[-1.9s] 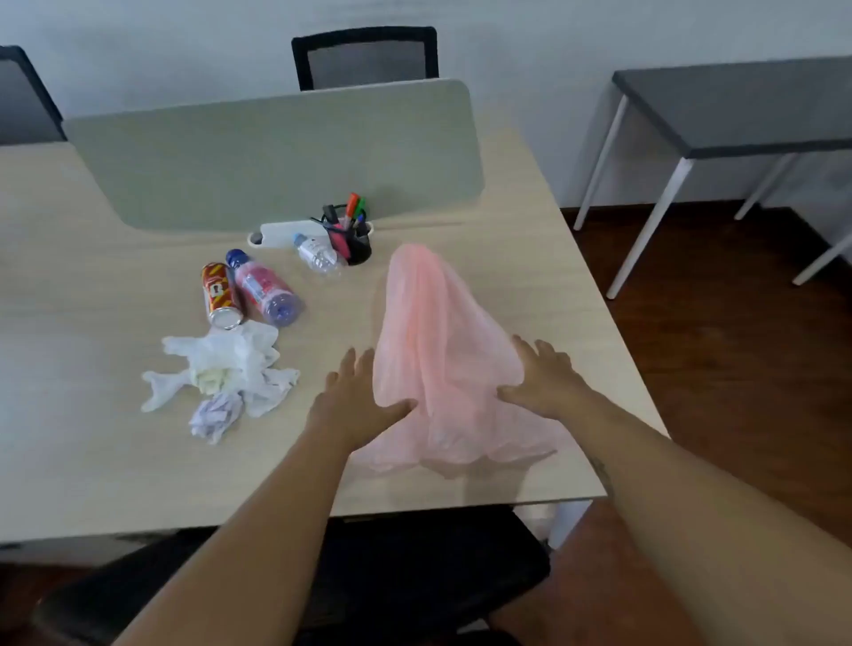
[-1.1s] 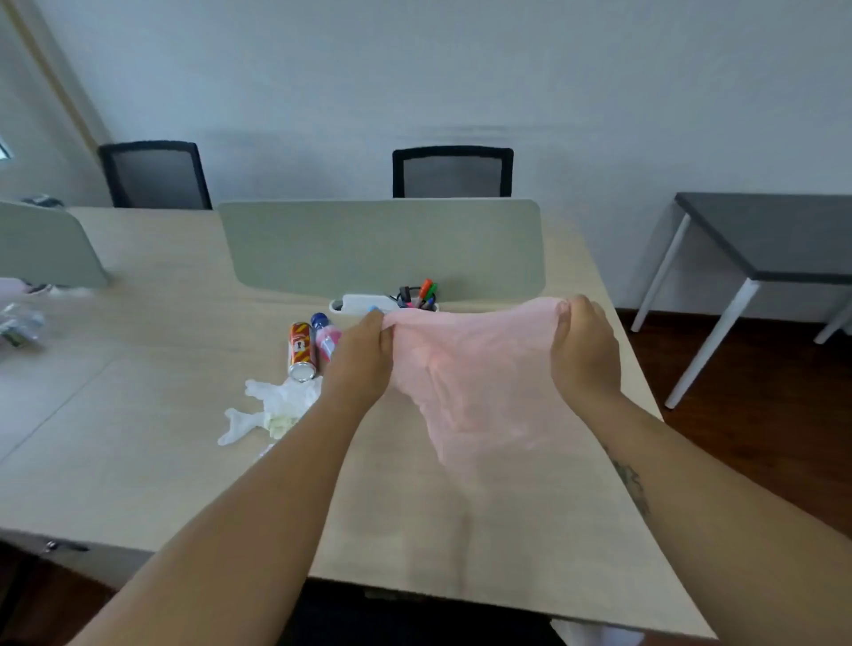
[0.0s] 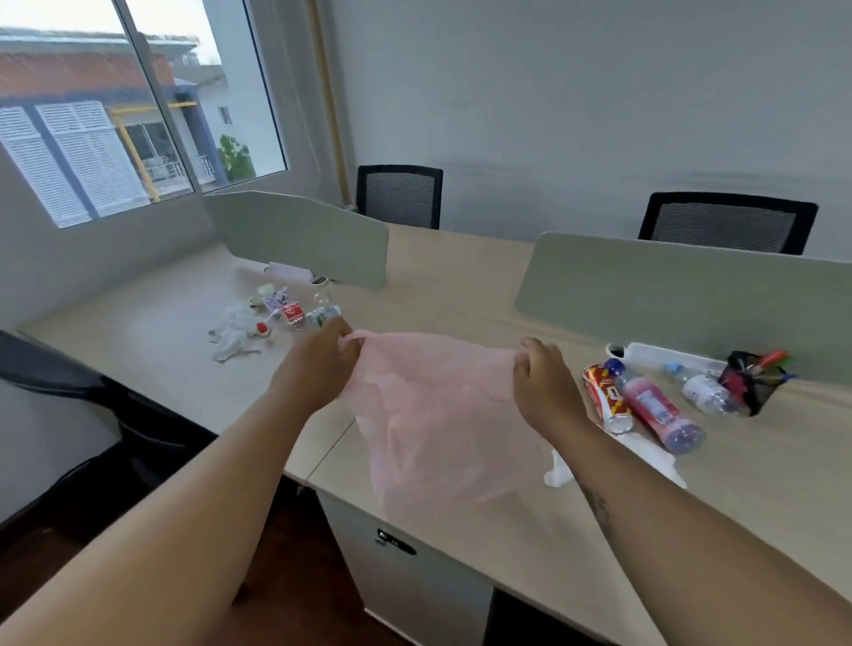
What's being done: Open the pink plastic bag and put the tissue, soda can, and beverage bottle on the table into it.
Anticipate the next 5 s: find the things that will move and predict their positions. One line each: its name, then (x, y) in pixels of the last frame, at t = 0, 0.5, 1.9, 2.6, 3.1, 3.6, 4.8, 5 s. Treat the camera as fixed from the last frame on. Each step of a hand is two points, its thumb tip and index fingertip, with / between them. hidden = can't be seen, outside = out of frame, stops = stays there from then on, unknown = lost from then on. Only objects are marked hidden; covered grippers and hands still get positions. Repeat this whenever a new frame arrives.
pink plastic bag: (443, 413) (399, 395) (383, 328) (379, 329) (376, 349) (390, 389) (468, 413) (472, 412)
bunch of crumpled tissues: (639, 456) (639, 456) (639, 456) (639, 456) (639, 456) (639, 456) (613, 472) (607, 483)
left hand: (353, 337)/(349, 340) (369, 360)/(371, 333) (366, 270)/(373, 267) (379, 294)/(379, 280) (371, 297)/(371, 310) (381, 337)/(379, 352) (455, 381)/(446, 402) (462, 383)/(453, 406)
right hand: (522, 350)/(520, 344) (451, 360)/(444, 361) (456, 314)/(449, 306) (439, 316)/(426, 311) (444, 337)/(432, 335) (454, 375)/(443, 381) (597, 474)/(631, 479) (600, 500)/(620, 500)

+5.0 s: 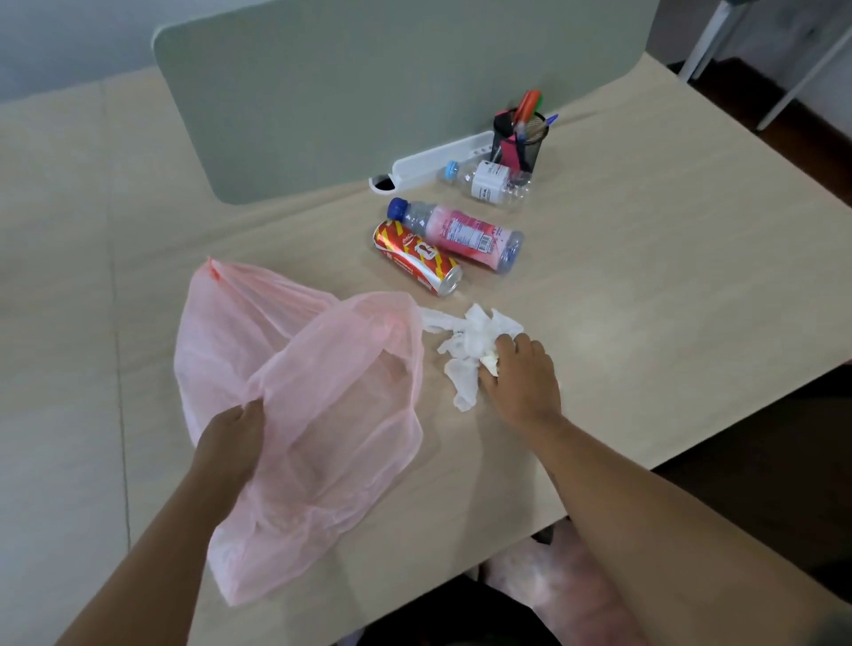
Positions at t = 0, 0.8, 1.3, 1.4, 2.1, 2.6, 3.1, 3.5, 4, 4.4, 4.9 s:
pink plastic bag: (300, 413) (286, 405) (232, 419) (234, 416) (270, 378) (282, 371) (266, 373) (271, 362) (291, 353) (279, 352) (245, 385)
bunch of crumpled tissues: (477, 346) (324, 402) (311, 417) (331, 411) stops
red and yellow soda can: (417, 257) (417, 257) (417, 257) (417, 257) (412, 255) (418, 272) (365, 351) (357, 340) stops
pink-label bottle with dark blue cap: (459, 233) (459, 233) (459, 233) (459, 233) (459, 233) (459, 233) (459, 233) (459, 233) (462, 235) (464, 286) (345, 385)
left hand: (252, 390)/(266, 426) (220, 393)/(247, 407) (172, 428)/(207, 441) (181, 418)/(207, 427) (224, 361)/(252, 389) (236, 353)/(265, 372) (209, 351)/(244, 375) (208, 326)/(237, 364) (232, 318)/(260, 353) (235, 304)/(252, 341) (179, 330)/(214, 356)
right hand: (488, 375)/(503, 361) (314, 440)/(336, 425) (260, 492)/(300, 410) (269, 507)/(297, 425) (424, 293)/(442, 243) (406, 325)/(445, 285) (350, 401)/(387, 363) (402, 331)/(437, 304) (501, 269)/(509, 224) (480, 345)/(507, 302) (337, 482)/(381, 435)

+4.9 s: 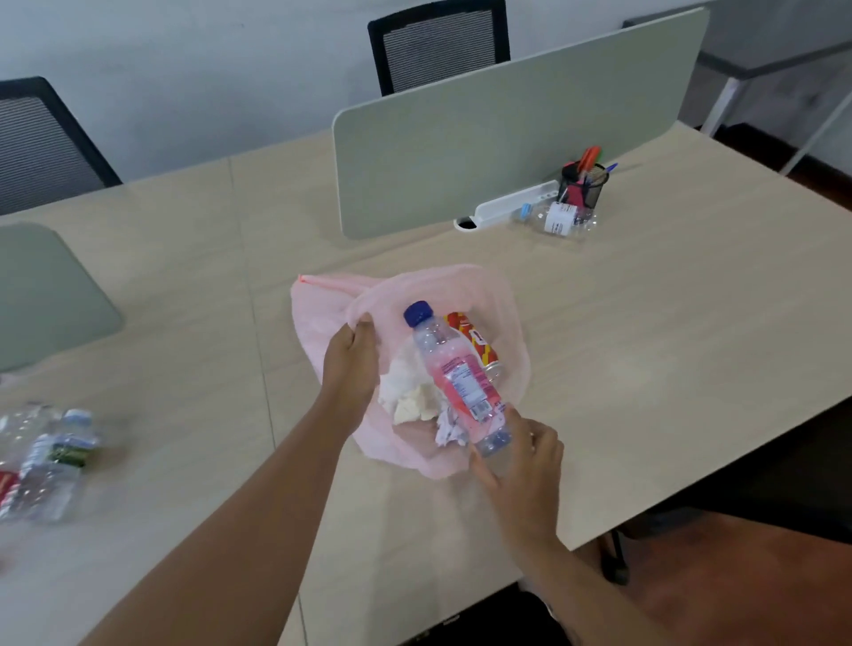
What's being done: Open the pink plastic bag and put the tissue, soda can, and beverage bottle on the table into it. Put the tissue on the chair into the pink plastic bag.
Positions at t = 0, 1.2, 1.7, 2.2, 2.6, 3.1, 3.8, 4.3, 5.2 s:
pink plastic bag: (406, 360) (397, 354) (389, 358) (404, 351) (390, 357) (381, 347) (383, 358) (376, 328) (425, 162)
bunch of crumpled tissues: (415, 397) (415, 397) (415, 397) (415, 397) (415, 397) (415, 397) (415, 397) (401, 349) hidden
red and yellow soda can: (475, 344) (475, 344) (475, 344) (475, 344) (475, 344) (475, 344) (475, 344) (435, 304) hidden
pink-label bottle with dark blue cap: (461, 378) (412, 361) (412, 361) (412, 361) (412, 361) (412, 361) (412, 361) (390, 325) hidden
small clear bottle with white label: (559, 218) (559, 218) (561, 220) (512, 289) (396, 367) (355, 369) (335, 368) hidden hidden
left hand: (363, 314)/(382, 337) (396, 264)/(407, 295) (395, 255)/(410, 278) (378, 259)/(396, 281) (315, 302)/(333, 325) (283, 317)/(306, 339) (275, 323)/(297, 345) (239, 285)/(259, 297) outside/(237, 24)
right hand: (470, 452)/(508, 410) (558, 261)/(566, 233) (583, 247)/(586, 215) (516, 335)/(537, 295) (408, 420)/(428, 362) (371, 404)/(388, 354) (478, 372)/(501, 361) (491, 281)/(484, 282) outside/(646, 5)

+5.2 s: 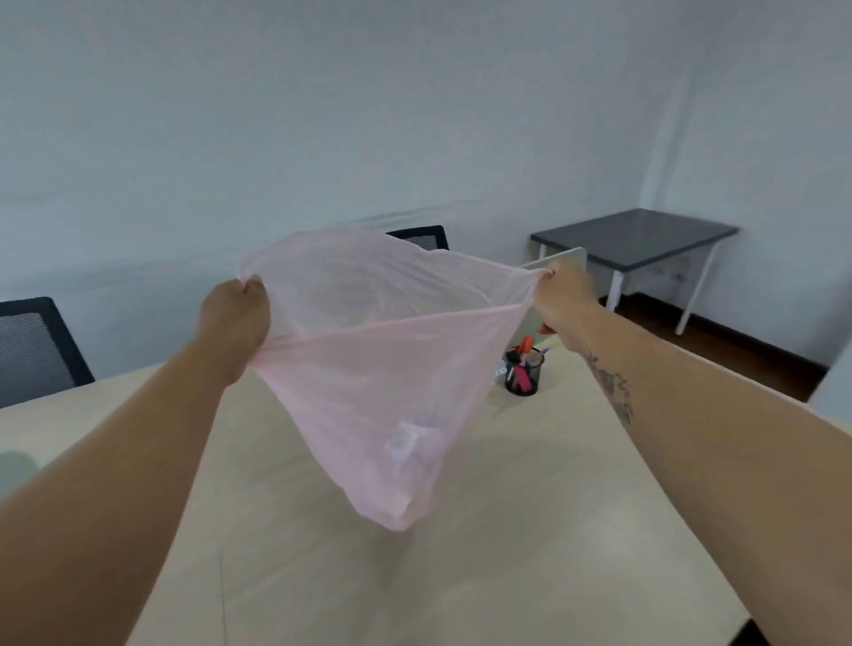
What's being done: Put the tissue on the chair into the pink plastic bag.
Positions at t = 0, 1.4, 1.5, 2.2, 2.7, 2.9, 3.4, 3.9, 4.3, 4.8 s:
pink plastic bag: (393, 362) (614, 506) (598, 499) (565, 478) stops
left hand: (250, 275)/(256, 298) (748, 601)/(721, 562) (716, 591)/(691, 560) (678, 586)/(657, 544) (684, 568)/(669, 524) (737, 574)/(731, 509) outside outside outside outside
right hand: (546, 280)/(536, 280) outside outside outside outside outside outside outside outside outside

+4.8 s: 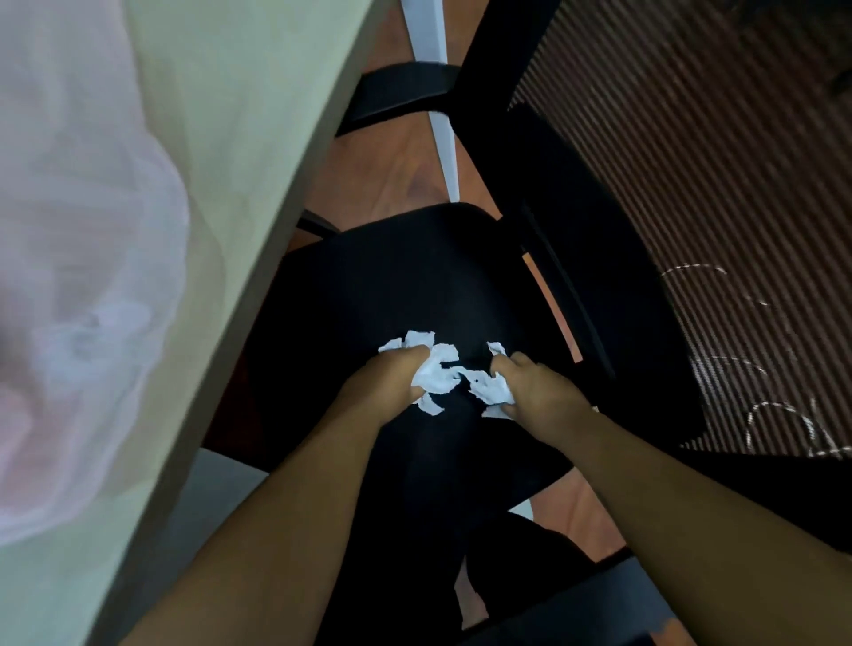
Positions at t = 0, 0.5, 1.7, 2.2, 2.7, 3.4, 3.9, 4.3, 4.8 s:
pink plastic bag: (73, 280) (73, 280) (73, 280) (73, 280) (113, 244) (102, 251) (76, 240) (76, 269) (99, 269)
large white tissue: (429, 366) (334, 293) outside outside outside outside outside outside outside
small crumpled white tissue: (490, 384) (484, 268) outside (86, 318) outside outside outside stops
left hand: (419, 384)/(413, 376) (383, 370)/(356, 374) outside outside unknown
right hand: (498, 406)/(495, 372) (515, 292)/(505, 214) outside outside outside outside unknown

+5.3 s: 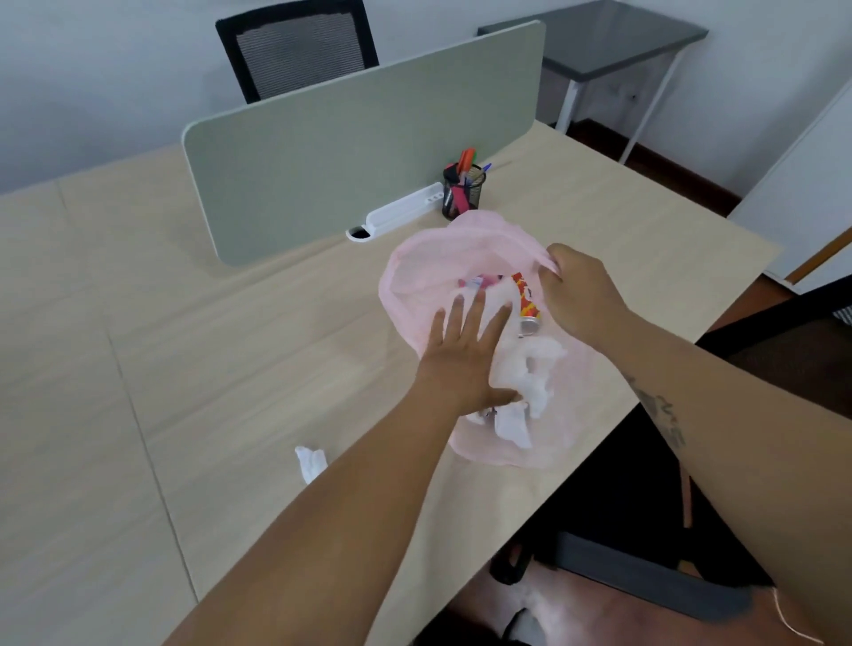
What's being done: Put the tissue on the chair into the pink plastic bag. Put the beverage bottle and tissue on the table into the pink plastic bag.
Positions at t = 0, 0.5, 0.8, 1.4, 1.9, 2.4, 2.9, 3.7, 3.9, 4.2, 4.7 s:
pink plastic bag: (486, 320) (462, 329) (460, 333) (481, 338) (487, 343) (501, 343) (524, 277) (611, 290) (634, 320) (647, 321) (643, 323)
red and yellow soda can: (526, 304) (526, 304) (526, 304) (526, 304) (526, 304) (526, 304) (544, 262) (644, 300) (659, 300) (660, 305) (660, 312)
black mesh office chair: (712, 453) (712, 453) (712, 453) (712, 453) (712, 453) (712, 453) (712, 453) (712, 453) (712, 453) (719, 458) (688, 444)
large white tissue: (519, 393) (476, 365) (476, 365) (476, 365) (476, 365) (476, 365) (512, 319) (633, 341) (637, 344) (642, 349) (650, 356)
small crumpled white tissue: (502, 385) (502, 385) (502, 385) (502, 385) (502, 434) (524, 372) (541, 341) hidden hidden hidden hidden
torn scrap of white tissue: (310, 462) (310, 462) (371, 448) hidden hidden hidden hidden hidden hidden hidden hidden
left hand: (514, 389)/(501, 306) (356, 492)/(323, 442) (379, 449)/(382, 447) (408, 288)/(400, 283) (412, 305)/(418, 318) (437, 270)/(435, 290) (413, 161)/(408, 182) (576, 197)/(579, 216) (622, 204)/(611, 210) (652, 201)/(632, 204) (637, 220)/(616, 222)
right hand: (551, 266)/(553, 282) (489, 309)/(495, 323) (499, 307)/(502, 320) (541, 327)/(553, 303) (511, 446)/(509, 428) (569, 384)/(603, 392) (694, 253)/(677, 264) (781, 269)/(759, 248) outside outside outside/(842, 476)

